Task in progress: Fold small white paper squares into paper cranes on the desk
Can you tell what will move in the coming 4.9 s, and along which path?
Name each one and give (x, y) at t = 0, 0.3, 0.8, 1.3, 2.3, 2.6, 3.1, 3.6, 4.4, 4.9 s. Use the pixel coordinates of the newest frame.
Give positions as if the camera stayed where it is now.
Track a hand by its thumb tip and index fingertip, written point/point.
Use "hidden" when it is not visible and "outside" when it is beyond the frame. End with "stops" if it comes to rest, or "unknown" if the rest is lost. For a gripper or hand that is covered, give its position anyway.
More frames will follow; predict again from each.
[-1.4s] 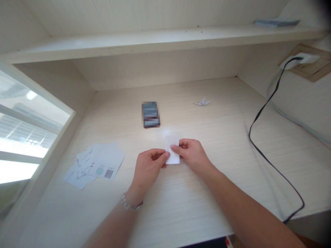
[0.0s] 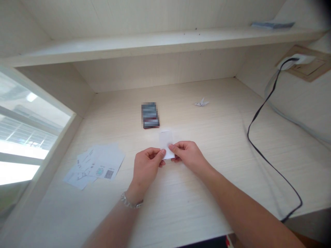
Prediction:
folded white paper square: (167, 145) (165, 144) (163, 148) (164, 151) (171, 163) (160, 152) (167, 159) (179, 150) (170, 155) (167, 160)
left hand: (166, 151)/(166, 154) (165, 150)/(164, 154) (163, 148)/(163, 153) (163, 149)/(164, 149) (168, 153)/(169, 155) (154, 146)/(154, 146) (164, 154)/(166, 154) (155, 152)/(157, 154) (161, 153)/(163, 156) (163, 155)/(165, 156)
right hand: (169, 145)/(169, 152) (168, 147)/(169, 153) (169, 152)/(171, 156) (170, 148)/(170, 152) (172, 155)/(170, 159) (181, 150)/(182, 152) (172, 150)/(172, 154) (185, 141)/(185, 145) (175, 144)/(175, 148) (173, 148)/(172, 152)

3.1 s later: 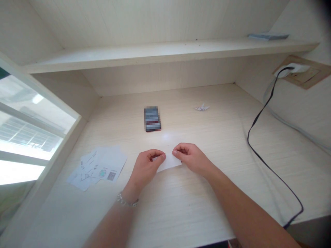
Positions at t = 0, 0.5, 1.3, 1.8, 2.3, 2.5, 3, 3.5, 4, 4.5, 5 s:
folded white paper square: (169, 161) (181, 153) (172, 157) (168, 163) (164, 165) (163, 167) (160, 166) (157, 171) (159, 171) (161, 176) (161, 174)
left hand: (166, 157)/(167, 157) (157, 155)/(159, 156) (163, 156)/(165, 158) (165, 157)/(167, 159) (165, 159)/(166, 157) (165, 160)/(166, 159) (161, 158)/(164, 154) (159, 162)/(161, 163) (159, 162)/(162, 163) (164, 166)/(167, 166) (162, 164)/(166, 163)
right hand: (174, 153)/(173, 157) (186, 144)/(186, 148) (177, 147)/(177, 151) (174, 151)/(173, 155) (171, 157)/(172, 158) (172, 161)/(169, 158) (171, 159)/(167, 154) (172, 161)/(171, 157) (172, 161)/(170, 158) (169, 166)/(164, 164) (169, 166)/(167, 165)

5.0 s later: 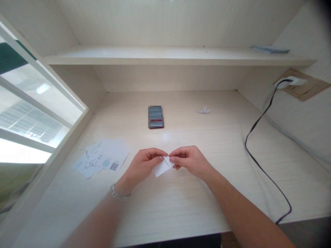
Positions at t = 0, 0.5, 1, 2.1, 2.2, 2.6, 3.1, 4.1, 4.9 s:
folded white paper square: (163, 167) (161, 165) (160, 165) (160, 164) (160, 163) (160, 163) (161, 157) (159, 165) (161, 165)
left hand: (164, 157)/(168, 157) (162, 154)/(166, 150) (165, 157)/(165, 150) (166, 158)/(166, 152) (167, 160)/(166, 152) (165, 156)/(165, 151) (167, 157)/(168, 156) stops

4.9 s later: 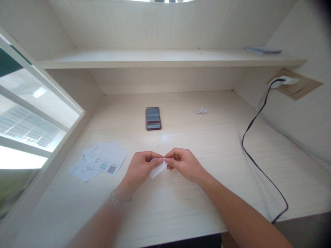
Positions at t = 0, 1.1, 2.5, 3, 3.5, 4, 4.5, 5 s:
left hand: (164, 159)/(164, 160) (164, 159)/(163, 164) (162, 157)/(162, 162) (161, 155)/(163, 159) (165, 159)/(167, 162) (161, 156)/(162, 159) (162, 158)/(163, 161) (156, 154)/(156, 156)
right hand: (166, 160)/(165, 161) (166, 158)/(165, 158) (166, 161)/(167, 165) (167, 158)/(168, 162) (167, 162)/(167, 165) (172, 164)/(172, 166) (168, 163)/(166, 164) (173, 166)/(173, 168)

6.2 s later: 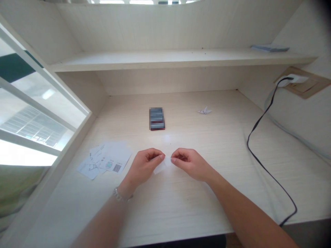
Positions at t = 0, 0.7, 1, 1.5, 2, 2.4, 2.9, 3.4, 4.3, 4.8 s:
folded white paper square: (163, 165) (173, 163) (165, 166) (160, 162) (172, 161) (169, 163) (171, 170) (170, 168) (166, 167) (166, 167)
left hand: (164, 156)/(166, 158) (161, 157)/(163, 157) (168, 159)/(168, 162) (160, 153)/(160, 157) (165, 160)/(165, 156) (165, 159)/(165, 159) (169, 163)/(170, 166) (168, 160)/(169, 162) (164, 160)/(167, 158) (166, 160)/(166, 157)
right hand: (174, 160)/(173, 163) (180, 153)/(181, 156) (174, 161)/(172, 164) (178, 154)/(178, 155) (175, 163)/(172, 156) (171, 157)/(170, 154) (168, 161)/(169, 162) (170, 157)/(170, 157) (176, 158)/(170, 158) (170, 162)/(169, 161)

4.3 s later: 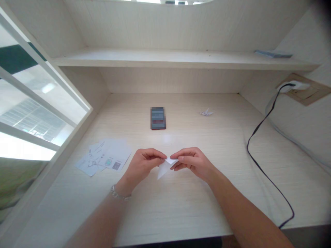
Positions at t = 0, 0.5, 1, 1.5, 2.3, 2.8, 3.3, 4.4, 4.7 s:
folded white paper square: (167, 167) (167, 167) (165, 168) (164, 168) (165, 165) (163, 166) (163, 165) (163, 163) (165, 158)
left hand: (165, 160)/(168, 158) (166, 159)/(167, 156) (167, 158)/(166, 154) (167, 159)/(165, 154) (166, 158)/(166, 153) (166, 157)/(164, 152) (166, 158)/(165, 152) (166, 157)/(165, 151) (168, 161)/(167, 155)
right hand: (177, 158)/(170, 158) (171, 162)/(169, 160) (169, 162)/(168, 161) (168, 161)/(169, 161) (169, 162)/(170, 159) (168, 162)/(168, 160) (169, 161)/(169, 159) (168, 160)/(168, 160) (170, 157)/(169, 158)

